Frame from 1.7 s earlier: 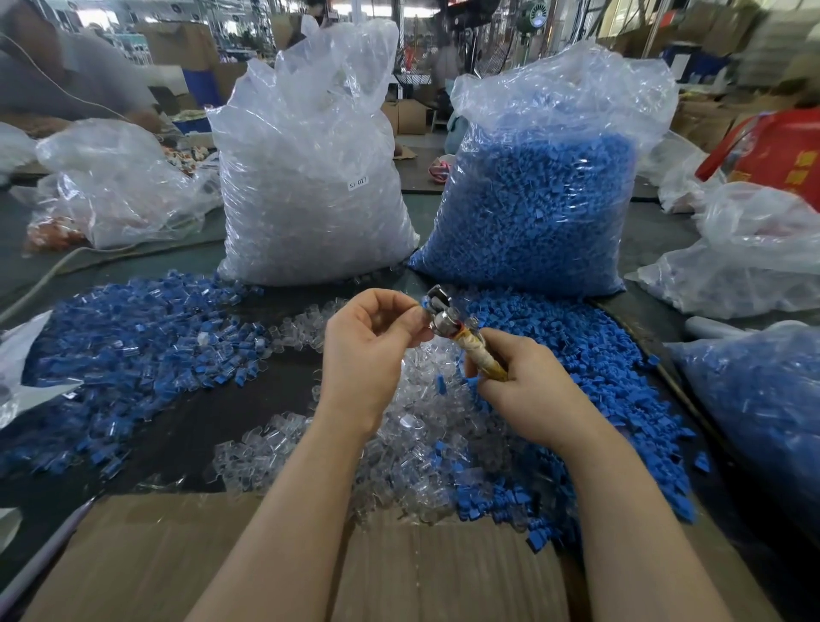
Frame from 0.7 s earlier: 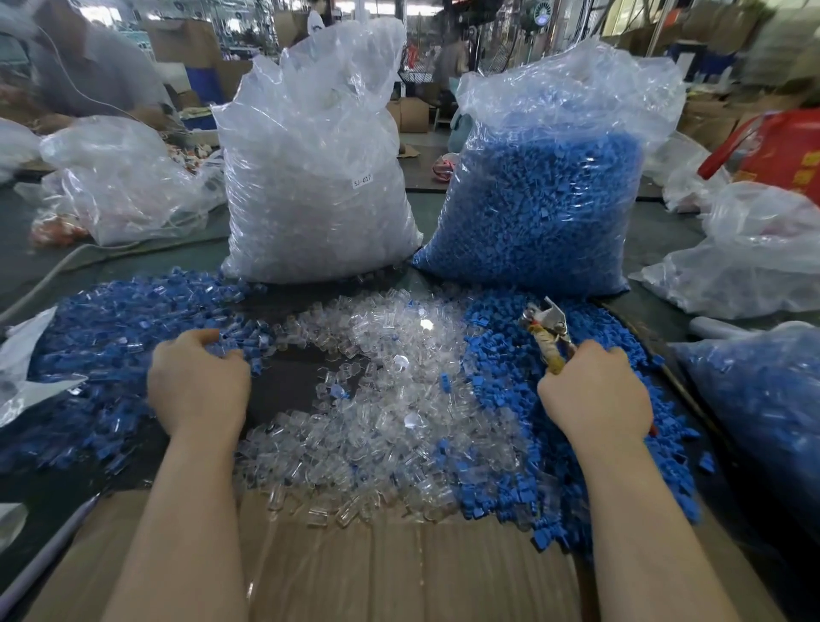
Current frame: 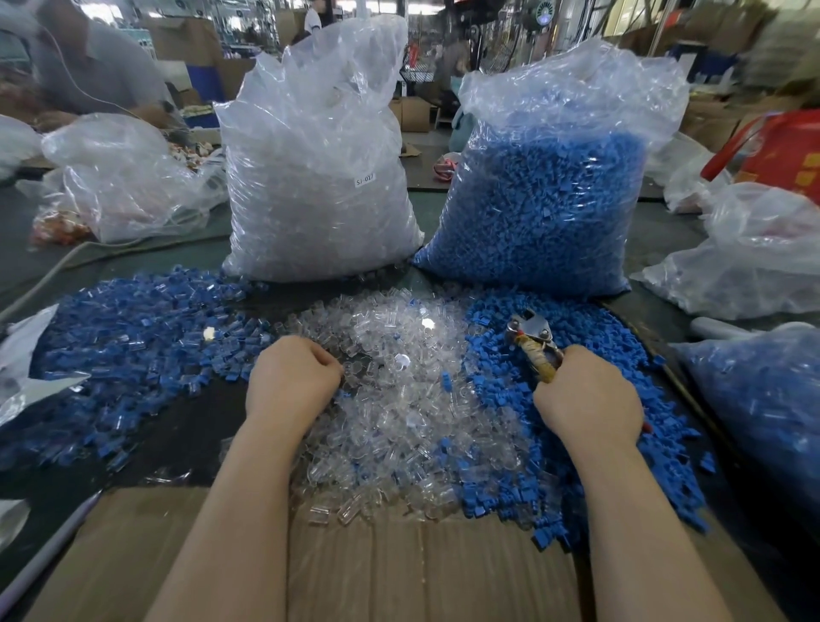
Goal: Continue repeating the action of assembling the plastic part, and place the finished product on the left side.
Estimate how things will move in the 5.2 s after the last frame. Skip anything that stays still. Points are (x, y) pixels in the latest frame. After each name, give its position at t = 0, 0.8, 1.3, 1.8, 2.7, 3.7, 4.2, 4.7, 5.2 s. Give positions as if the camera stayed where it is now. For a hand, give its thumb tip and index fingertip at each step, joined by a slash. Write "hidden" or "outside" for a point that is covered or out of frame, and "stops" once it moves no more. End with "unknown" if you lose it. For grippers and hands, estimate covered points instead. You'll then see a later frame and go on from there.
metal pliers with taped handle: (534, 346) (525, 299) (505, 293) (498, 293) (486, 306) (489, 292) (480, 306) (462, 324) (463, 326)
small clear plastic shell: hidden (430, 323) (451, 323) (458, 317) (420, 302) (456, 318) (414, 300) (424, 298) (426, 298)
small blue plastic insert: hidden hidden (471, 320) (467, 314) (424, 296) (462, 316) (416, 295) (428, 293) (430, 293)
left hand: (333, 361)/(341, 375) (436, 334)/(430, 328) (452, 330)/(446, 320) (464, 325)/(461, 311) (422, 308)/(419, 299) (456, 324)/(457, 316) (412, 304)/(412, 296) (421, 302)/(424, 295) (423, 302)/(424, 295)
right hand: (552, 380)/(567, 379) (507, 332)/(509, 339) (473, 326)/(481, 328) (471, 321)/(476, 322) (475, 344)/(472, 340) (463, 321)/(467, 331) (459, 342)/(466, 340) (451, 359)/(463, 352) (479, 368)/(468, 364)

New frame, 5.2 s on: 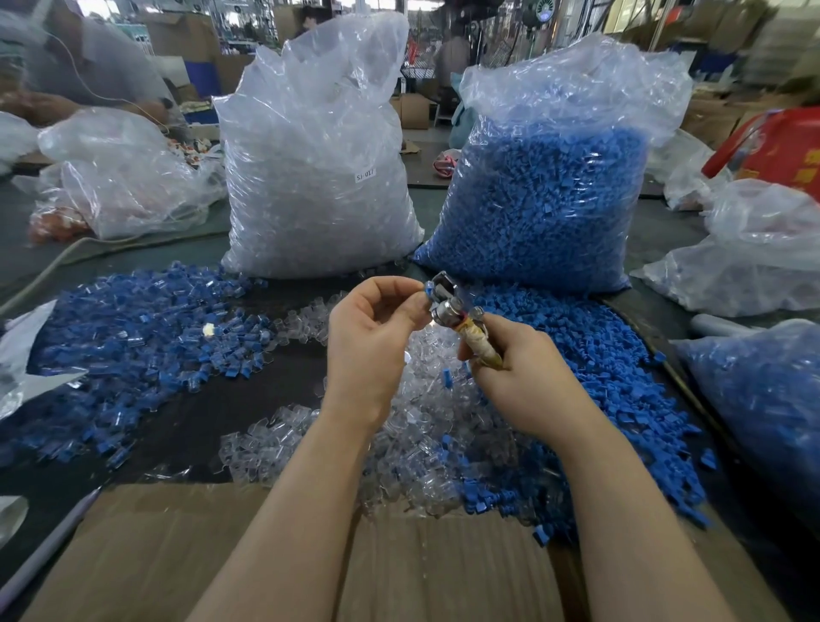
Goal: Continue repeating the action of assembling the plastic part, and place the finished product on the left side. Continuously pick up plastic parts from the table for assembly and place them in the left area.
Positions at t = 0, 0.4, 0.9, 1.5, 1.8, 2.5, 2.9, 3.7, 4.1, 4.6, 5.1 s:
metal pliers with taped handle: (464, 323) (503, 316) (539, 346) (533, 351) (528, 350) (532, 323) (526, 289) (487, 288) (479, 286) (485, 314) (471, 323)
small clear plastic shell: (427, 295) (283, 325) hidden hidden hidden hidden hidden hidden hidden hidden hidden
small clear plastic shell: hidden hidden hidden hidden (382, 346) (442, 330) (443, 320) (453, 309) (453, 310) (428, 296) (432, 297)
small blue plastic insert: hidden hidden hidden hidden hidden hidden hidden (462, 308) (461, 309) (432, 291) (435, 291)
left hand: (424, 299)/(425, 292) (279, 322)/(281, 317) (257, 354)/(227, 335) (347, 369)/(360, 368) (386, 340)/(383, 340) (449, 335)/(445, 333) (442, 323)/(438, 321) (454, 317)/(457, 304) (454, 318)/(455, 308) (428, 301)/(424, 295) (431, 301)/(429, 297)
right hand: (480, 366)/(468, 361) (503, 336)/(511, 320) (549, 382)/(568, 380) (546, 385)/(560, 392) (551, 387)/(560, 390) (536, 347)/(555, 348) (498, 308)/(509, 325) (464, 311)/(487, 327) (463, 314)/(472, 324) (471, 345)/(478, 349) (462, 357)/(466, 354)

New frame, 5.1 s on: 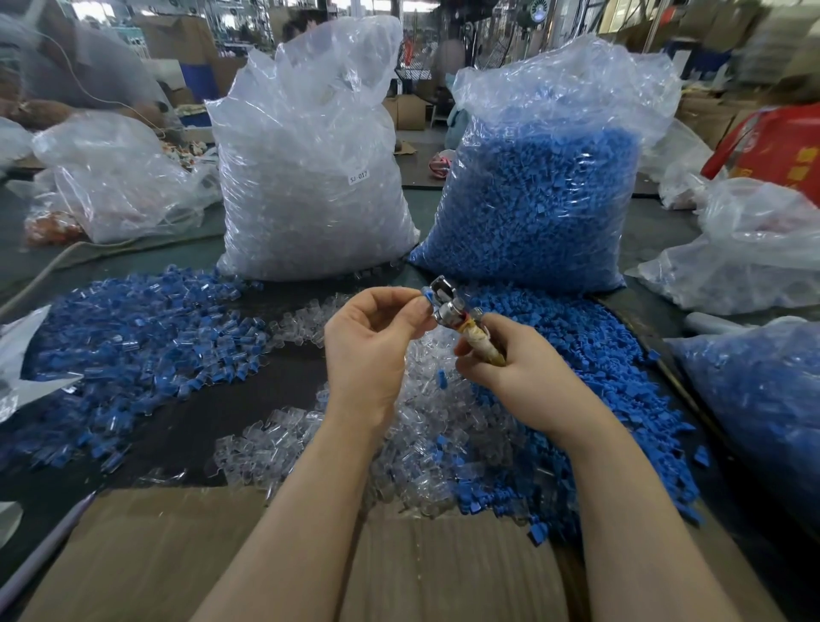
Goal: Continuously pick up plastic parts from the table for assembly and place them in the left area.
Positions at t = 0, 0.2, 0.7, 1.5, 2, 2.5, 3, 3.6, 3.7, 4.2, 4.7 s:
metal pliers with taped handle: (465, 324) (465, 325) (461, 326) (530, 351) (525, 339) (516, 325) (515, 306) (508, 302) (509, 300) (505, 296) (500, 297)
small clear plastic shell: hidden hidden hidden hidden hidden (370, 344) (423, 323) (438, 321) (434, 320) (446, 316) (456, 314)
left hand: (424, 303)/(422, 299) (424, 304)/(422, 299) (407, 306)/(405, 297) (289, 334)/(283, 323) (366, 367)/(364, 360) (375, 351)/(377, 332) (437, 342)/(422, 315) (450, 342)/(448, 306) (448, 339)/(445, 304) (448, 329)/(446, 302) (463, 323)/(455, 318)
right hand: (456, 358)/(460, 355) (466, 361)/(461, 359) (466, 358)/(463, 360) (541, 385)/(557, 383) (541, 371)/(550, 369) (522, 344)/(525, 351) (502, 330)/(501, 324) (477, 328)/(485, 331) (476, 327)/(484, 332) (467, 316)/(477, 317) (468, 312)/(482, 322)

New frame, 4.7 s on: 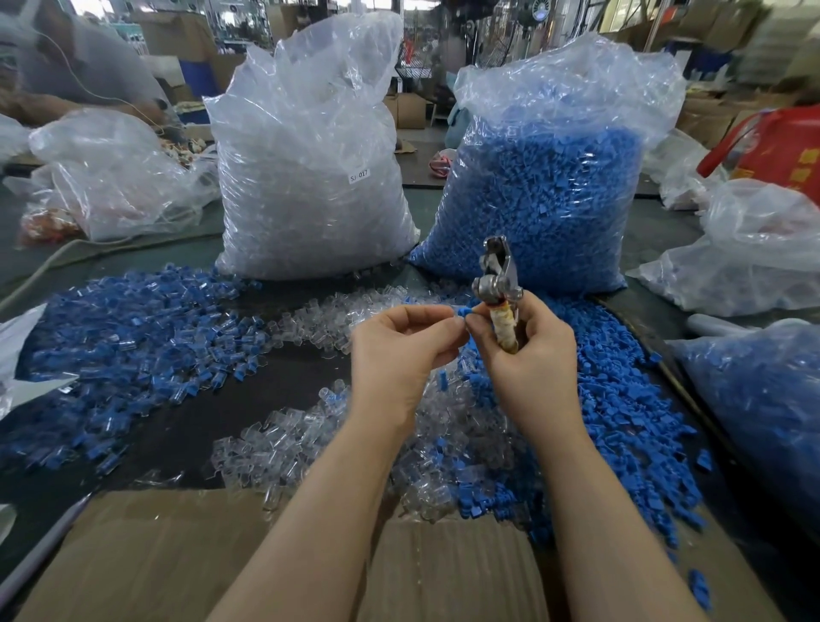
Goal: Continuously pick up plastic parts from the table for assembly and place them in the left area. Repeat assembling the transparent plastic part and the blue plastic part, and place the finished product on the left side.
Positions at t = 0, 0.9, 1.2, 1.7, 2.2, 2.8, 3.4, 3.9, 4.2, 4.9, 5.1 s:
metal pliers with taped handle: (501, 298) (483, 328) (480, 333) (473, 335) (472, 335) (468, 333) (526, 336) (529, 340) (533, 341) (527, 351) (525, 348)
small clear plastic shell: (456, 314) (443, 311) (443, 310) (436, 309) (435, 311) (427, 309) hidden hidden hidden hidden hidden
small blue plastic insert: (464, 310) (447, 305) (447, 305) (439, 304) (439, 305) (430, 304) hidden hidden hidden hidden hidden
left hand: (464, 323)/(455, 318) (438, 315)/(440, 310) (438, 315)/(439, 312) (432, 313)/(433, 308) (433, 317)/(432, 311) (422, 316)/(420, 309) (210, 348)/(200, 335) (251, 364)/(230, 342) (298, 344)/(301, 336) (376, 367)/(370, 358) (378, 374)/(369, 374)
right hand: (468, 313)/(483, 323) (473, 358)/(467, 349) (473, 364)/(465, 356) (481, 371)/(470, 365) (475, 373)/(464, 363) (475, 367)/(467, 361) (536, 357)/(543, 368) (537, 365)/(547, 370) (541, 369)/(555, 365) (538, 381)/(550, 382) (537, 377)/(548, 381)

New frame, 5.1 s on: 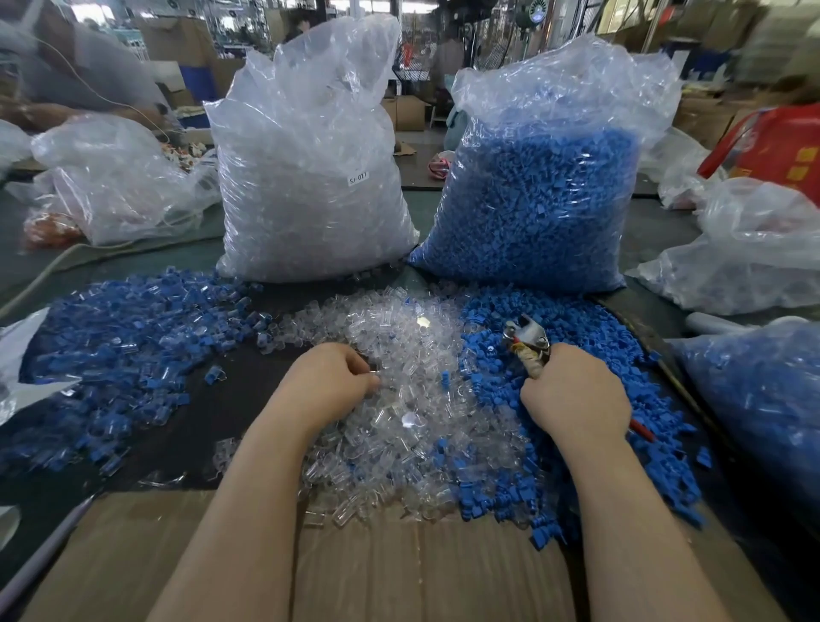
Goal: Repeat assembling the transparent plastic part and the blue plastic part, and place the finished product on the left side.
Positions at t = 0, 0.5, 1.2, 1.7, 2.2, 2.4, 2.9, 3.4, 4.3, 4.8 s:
metal pliers with taped handle: (527, 348) (530, 320) (490, 330) (467, 331) (542, 344) (536, 350) (533, 349) (516, 304) (477, 302) (478, 309)
small clear plastic shell: hidden (379, 365) (425, 345) (423, 333) (420, 322) (426, 322) (420, 315) (436, 324) (452, 327) (440, 317)
small blue plastic insert: hidden hidden hidden hidden hidden hidden hidden hidden (458, 323) (444, 316)
left hand: (380, 375)/(371, 375) (381, 367)/(376, 363) (431, 343)/(426, 350) (456, 348)/(450, 340) (421, 345)/(426, 326) (423, 337)/(430, 325) (415, 316)/(417, 326) (437, 328)/(435, 328) (451, 333)/(454, 321) (438, 321)/(436, 316)
right hand: (538, 376)/(550, 380) (510, 337)/(526, 352) (480, 346)/(490, 349) (464, 354)/(470, 351) (552, 369)/(566, 369) (551, 380)/(560, 384) (545, 381)/(555, 383) (496, 324)/(502, 324) (461, 330)/(471, 321) (461, 336)/(464, 332)

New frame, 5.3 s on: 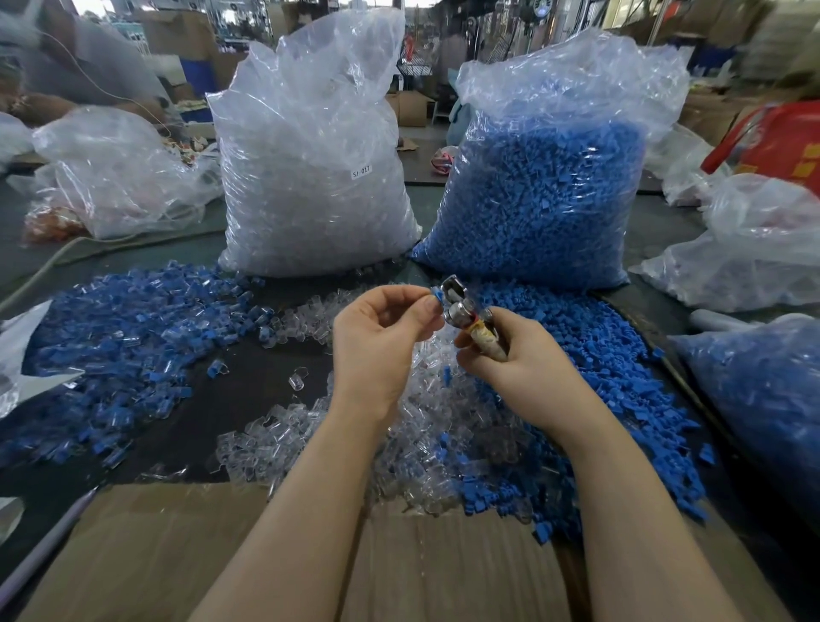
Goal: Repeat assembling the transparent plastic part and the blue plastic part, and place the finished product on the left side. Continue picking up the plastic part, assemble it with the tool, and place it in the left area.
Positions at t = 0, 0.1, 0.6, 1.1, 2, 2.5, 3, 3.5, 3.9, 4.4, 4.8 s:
metal pliers with taped handle: (473, 322) (473, 322) (471, 321) (516, 324) (527, 347) (526, 342) (526, 332) (518, 322) (525, 314) (517, 312) (513, 309)
small clear plastic shell: (434, 298) (435, 297) (437, 297) (256, 325) hidden hidden hidden hidden hidden hidden hidden
left hand: (431, 304)/(432, 297) (433, 304)/(434, 296) (433, 304)/(434, 296) (253, 325)/(252, 318) (311, 363)/(313, 370) (332, 359)/(330, 371) (347, 371)/(360, 353) (367, 365)/(366, 373) (380, 357)/(373, 364) (390, 358)/(386, 366) (381, 356)/(376, 373)
right hand: (458, 350)/(466, 347) (459, 350)/(465, 347) (473, 354)/(464, 349) (516, 345)/(527, 354) (535, 371)/(551, 374) (536, 367)/(547, 371) (523, 349)/(541, 360) (508, 334)/(525, 349) (500, 329)/(524, 336) (501, 327)/(515, 335) (497, 324)/(511, 338)

